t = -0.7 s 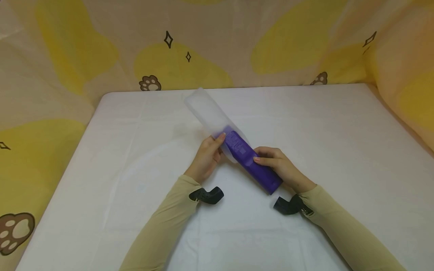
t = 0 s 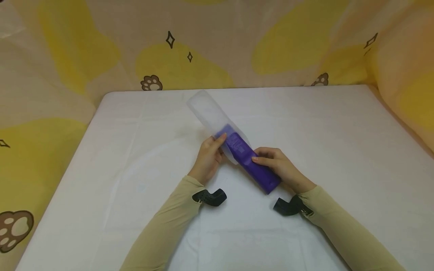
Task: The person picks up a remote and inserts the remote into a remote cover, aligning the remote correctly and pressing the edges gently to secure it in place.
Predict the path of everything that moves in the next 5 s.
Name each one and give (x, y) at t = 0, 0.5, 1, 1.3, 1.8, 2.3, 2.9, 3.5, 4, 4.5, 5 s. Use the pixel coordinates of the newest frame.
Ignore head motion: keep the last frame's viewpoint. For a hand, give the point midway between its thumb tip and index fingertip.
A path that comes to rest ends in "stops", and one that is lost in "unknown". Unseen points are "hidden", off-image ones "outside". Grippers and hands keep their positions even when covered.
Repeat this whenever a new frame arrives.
purple remote control: (248, 158) (236, 151) (231, 150) (232, 151) (232, 151) (233, 150) (234, 148) (234, 147) stops
translucent silicone remote cover: (218, 126) (205, 119) (202, 118) (205, 118) (208, 119) (210, 119) (212, 119) (219, 121) (221, 123) (223, 125) (224, 126)
left hand: (226, 134) (211, 128) (208, 126) (211, 127) (215, 127) (216, 128) (219, 129) (224, 132) (226, 134) (228, 136) (230, 137)
right hand: (249, 161) (247, 165) (246, 170) (246, 172) (246, 171) stops

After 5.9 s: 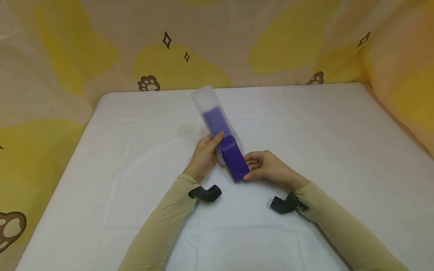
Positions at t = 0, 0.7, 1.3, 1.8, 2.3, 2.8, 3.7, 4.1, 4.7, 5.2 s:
purple remote control: (227, 143) (226, 142) (225, 140) (225, 140) (225, 138) (225, 135) (226, 133) stops
translucent silicone remote cover: (217, 126) (219, 127) (219, 127) (218, 127) (220, 128) (221, 128) (224, 130) stops
left hand: (222, 134) (225, 136) (225, 136) (224, 135) (226, 137) (227, 137) (229, 138) stops

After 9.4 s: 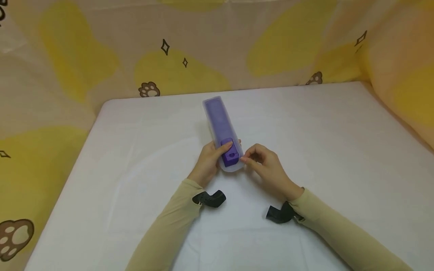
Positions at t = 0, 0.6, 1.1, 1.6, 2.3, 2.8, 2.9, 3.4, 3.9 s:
purple remote control: (222, 132) (234, 137) (239, 134) (243, 133) (248, 130) stops
translucent silicone remote cover: (223, 134) (234, 138) (239, 135) (243, 134) (248, 132) stops
left hand: (230, 141) (239, 151) (240, 157) (241, 170) (241, 170) (243, 170) (242, 170) (241, 171) (238, 171)
right hand: (241, 160) (241, 154) (242, 152) (244, 152) (248, 148) stops

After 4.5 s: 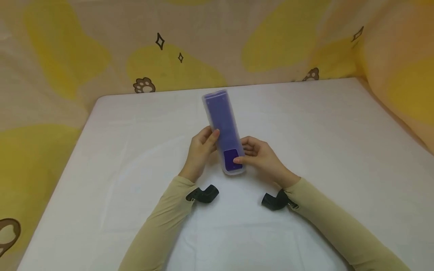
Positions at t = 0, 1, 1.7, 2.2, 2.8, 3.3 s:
right hand: (232, 153) (231, 143) (235, 138) (235, 138) (231, 141) (230, 144)

